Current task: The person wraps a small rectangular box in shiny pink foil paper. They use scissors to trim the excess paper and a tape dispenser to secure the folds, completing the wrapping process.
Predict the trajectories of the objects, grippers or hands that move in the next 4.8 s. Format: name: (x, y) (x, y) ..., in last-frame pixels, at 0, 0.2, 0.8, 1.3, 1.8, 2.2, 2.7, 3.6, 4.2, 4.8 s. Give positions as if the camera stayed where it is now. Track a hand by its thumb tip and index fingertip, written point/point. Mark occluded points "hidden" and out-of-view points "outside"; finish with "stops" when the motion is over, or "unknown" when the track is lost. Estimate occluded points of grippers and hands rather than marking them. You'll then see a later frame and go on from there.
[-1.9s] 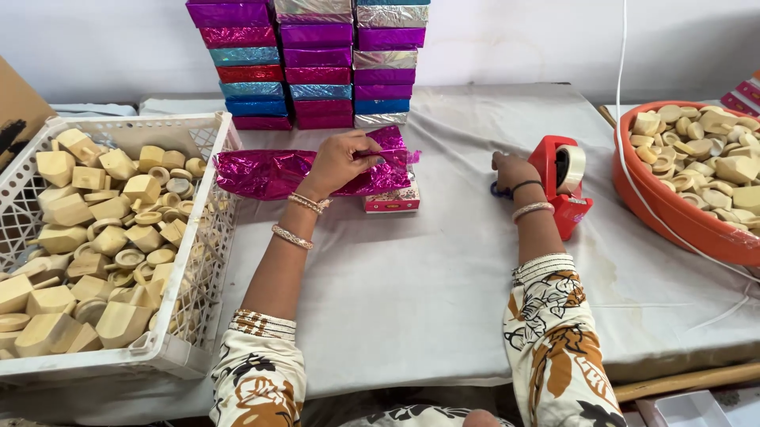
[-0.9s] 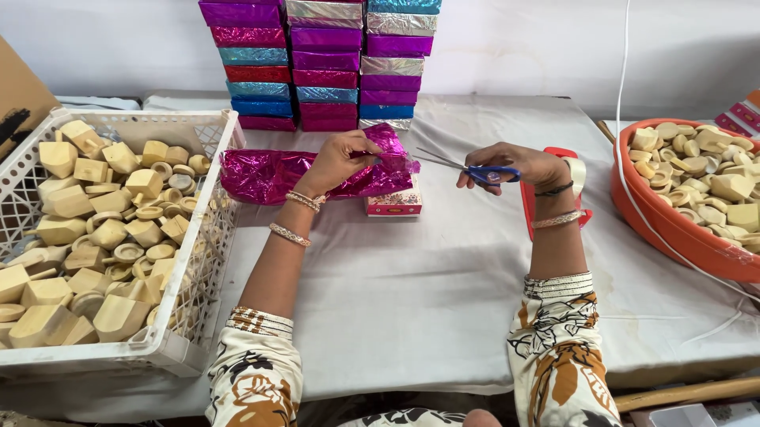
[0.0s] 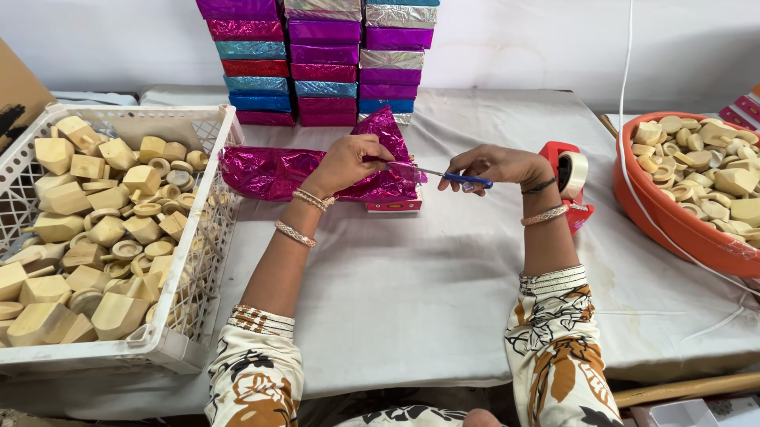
blue-handled scissors: (444, 176) (443, 175) (437, 176) (435, 181) (441, 180) (439, 181) (441, 181) (431, 183) (425, 183) (425, 178)
pink foil wrapping sheet: (309, 170) (311, 169) (317, 170) (324, 164) (326, 166) (327, 165) (327, 163) (330, 166) (370, 183) (369, 185)
left hand: (389, 168)/(393, 160) (388, 171)/(391, 162) (395, 176)/(394, 164) (393, 179)/(389, 168) (400, 182)/(396, 168) (394, 180)/(394, 170) stops
right hand: (463, 186)/(443, 188) (463, 189)/(443, 188) (454, 194)/(441, 192) (454, 196)/(443, 193) (459, 194)/(445, 192) (459, 197)/(443, 191) (460, 196)/(446, 192) (452, 198)/(435, 195) (445, 200)/(426, 188) (442, 196)/(425, 191)

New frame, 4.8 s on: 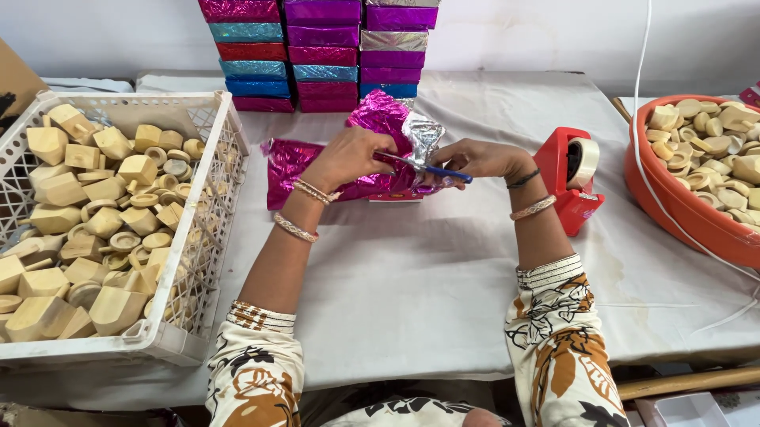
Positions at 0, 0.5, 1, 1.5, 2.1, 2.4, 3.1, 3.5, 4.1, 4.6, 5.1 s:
blue-handled scissors: (425, 168) (423, 167) (424, 167) (417, 170) (411, 170) (423, 164) (413, 165) (409, 164) (412, 158) (414, 157) (419, 161)
pink foil wrapping sheet: (368, 176) (363, 178) (363, 181) (364, 184) (366, 189) (360, 182) (359, 182) (356, 178) (364, 153) (369, 160) (371, 157)
left hand: (390, 168)/(389, 155) (384, 163)/(385, 154) (384, 168)/(381, 147) (388, 165)/(385, 154) (385, 166)/(381, 153) (364, 159)/(356, 137) (373, 155)/(366, 141) (378, 157)/(372, 141) (371, 140)/(355, 75) (386, 153)/(380, 91) (387, 158)/(382, 100)
right hand: (443, 187)/(426, 181) (443, 185)/(424, 179) (441, 185)/(425, 180) (435, 187)/(418, 186) (426, 191)/(411, 183) (434, 184)/(419, 179) (432, 195)/(412, 181) (423, 190)/(409, 178) (424, 190)/(407, 172) (423, 190)/(410, 173) (426, 191)/(414, 174)

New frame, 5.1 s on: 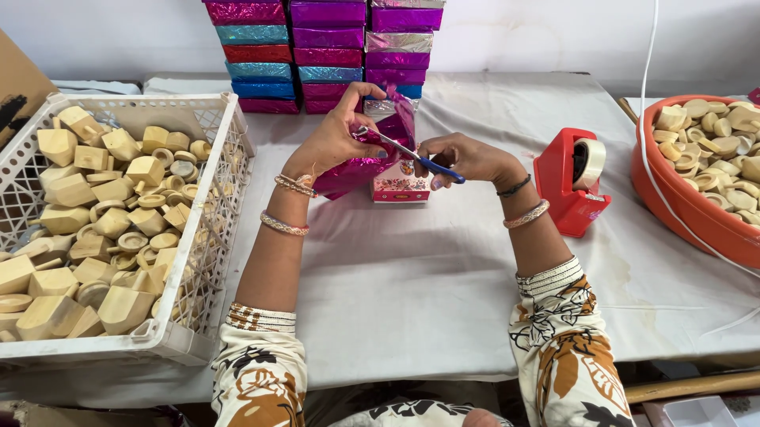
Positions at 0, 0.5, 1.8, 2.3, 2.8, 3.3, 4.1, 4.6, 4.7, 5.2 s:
blue-handled scissors: (420, 160) (422, 162) (491, 170) stops
pink foil wrapping sheet: (372, 157) (356, 150) (380, 189) (430, 198) (407, 200) (442, 192) (450, 172) (446, 156) (445, 160) (453, 169)
pink foil offcut: hidden hidden hidden (514, 105) (317, 155) (320, 173) (265, 155) outside outside outside
left hand: (388, 157)/(383, 99) (398, 175)/(402, 121) (413, 182)/(409, 157) (437, 256)/(443, 251) (448, 258)/(450, 248) (412, 212)/(405, 208) (266, 164)/(255, 160) outside outside outside
right hand: (427, 191)/(415, 173) (430, 192)/(420, 177) (454, 138)/(454, 133) (583, 68)/(582, 65) (396, 143)/(391, 129) (382, 161)/(378, 155) (418, 115)/(413, 123) (420, 106)/(413, 118) (419, 108)/(412, 120) (431, 118)/(423, 127)

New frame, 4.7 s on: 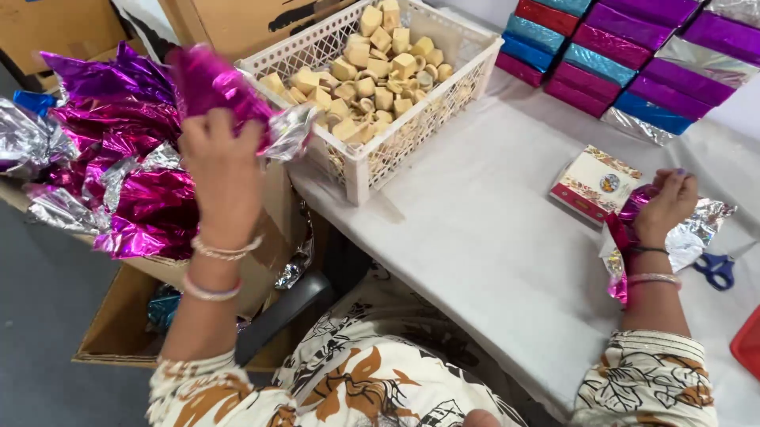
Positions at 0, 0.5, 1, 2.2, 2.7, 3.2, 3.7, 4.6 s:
pink foil wrapping sheet: (669, 237) (671, 253) (671, 267) (642, 259) (560, 251) (539, 227) (550, 236) (557, 218)
pink foil offcut: (235, 101) (242, 180) hidden hidden hidden hidden hidden hidden
left hand: (258, 154)/(257, 130) (234, 182)/(254, 175) (243, 171)/(239, 149) (563, 308)/(574, 307) (486, 248)/(491, 257) (550, 284)/(576, 246) (512, 194)/(517, 159) (505, 153)/(501, 146)
right hand: (684, 169)/(663, 175) (690, 186)/(670, 191) (698, 192)/(673, 195) outside (656, 222)/(653, 226) (618, 222)/(630, 217) (643, 221)/(650, 226) (658, 216)/(656, 218)

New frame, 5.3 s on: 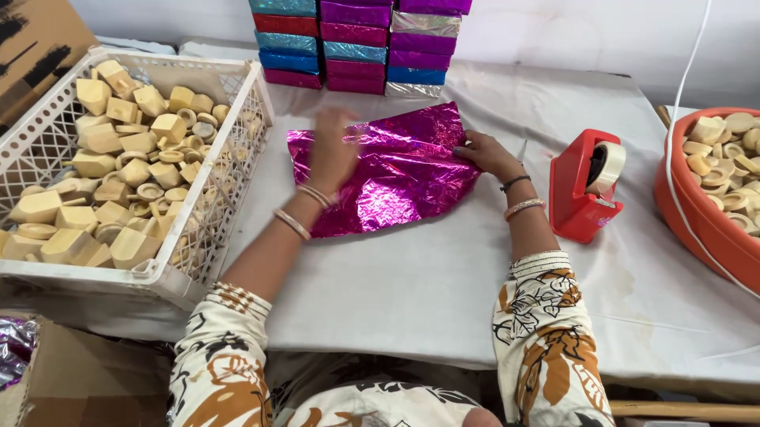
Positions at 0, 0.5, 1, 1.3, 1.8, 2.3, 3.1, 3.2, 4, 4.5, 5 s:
pink foil wrapping sheet: (386, 170) (398, 169) (399, 136) (408, 112) (407, 121) (384, 180) (391, 227) (379, 204) (390, 147) (399, 138) (402, 107)
left hand: (360, 133)/(356, 119) (377, 146)/(374, 121) (344, 118)/(344, 116) (407, 151)/(405, 128) (367, 150)/(378, 145) (370, 165)/(395, 155) (402, 220)/(449, 182) (379, 186)/(419, 145) (339, 104)/(347, 92) (321, 102)/(330, 97) (331, 108)/(312, 104)
right hand: (456, 150)/(455, 147) (458, 138)/(456, 138) (461, 130)/(464, 128) (464, 132)/(472, 120) (481, 121)/(477, 105) (476, 170)/(455, 139) (470, 216)/(453, 212) (468, 220)/(455, 206) (455, 158)/(444, 139) (456, 157)/(449, 156) (470, 124)/(467, 131)

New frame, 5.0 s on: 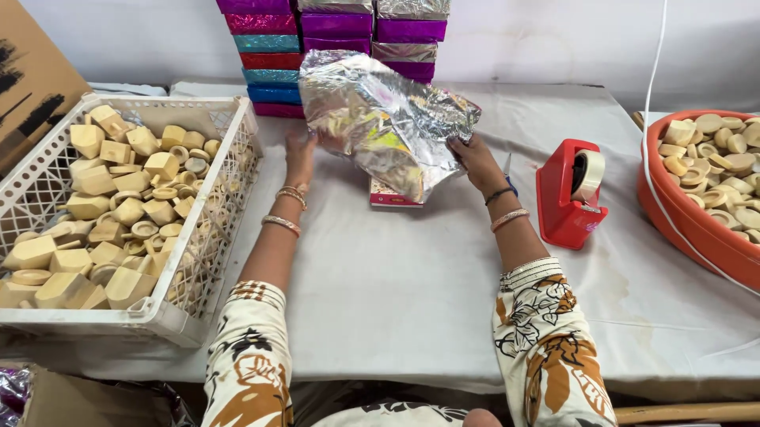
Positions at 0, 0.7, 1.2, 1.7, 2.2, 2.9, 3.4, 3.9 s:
pink foil wrapping sheet: (382, 125) (385, 171) (373, 184) (359, 189) (361, 197) (376, 196) (371, 197) (381, 204)
small patterned cardboard box: (395, 193) hidden hidden (418, 187) (447, 161) (386, 135) (387, 169) (387, 178)
left hand: (313, 131)/(294, 128) (307, 159)/(307, 153) (406, 206)/(405, 170) (403, 219)/(394, 168) (412, 226)/(417, 186) (444, 236)/(450, 212) (437, 238)/(429, 225) (397, 181)/(386, 162)
right hand: (449, 136)/(447, 144) (439, 156)/(440, 159) (459, 152)/(446, 156) (418, 169)/(424, 154) (476, 148)/(477, 148) (424, 141)/(435, 122) (414, 191)/(414, 167) (450, 200)/(452, 186)

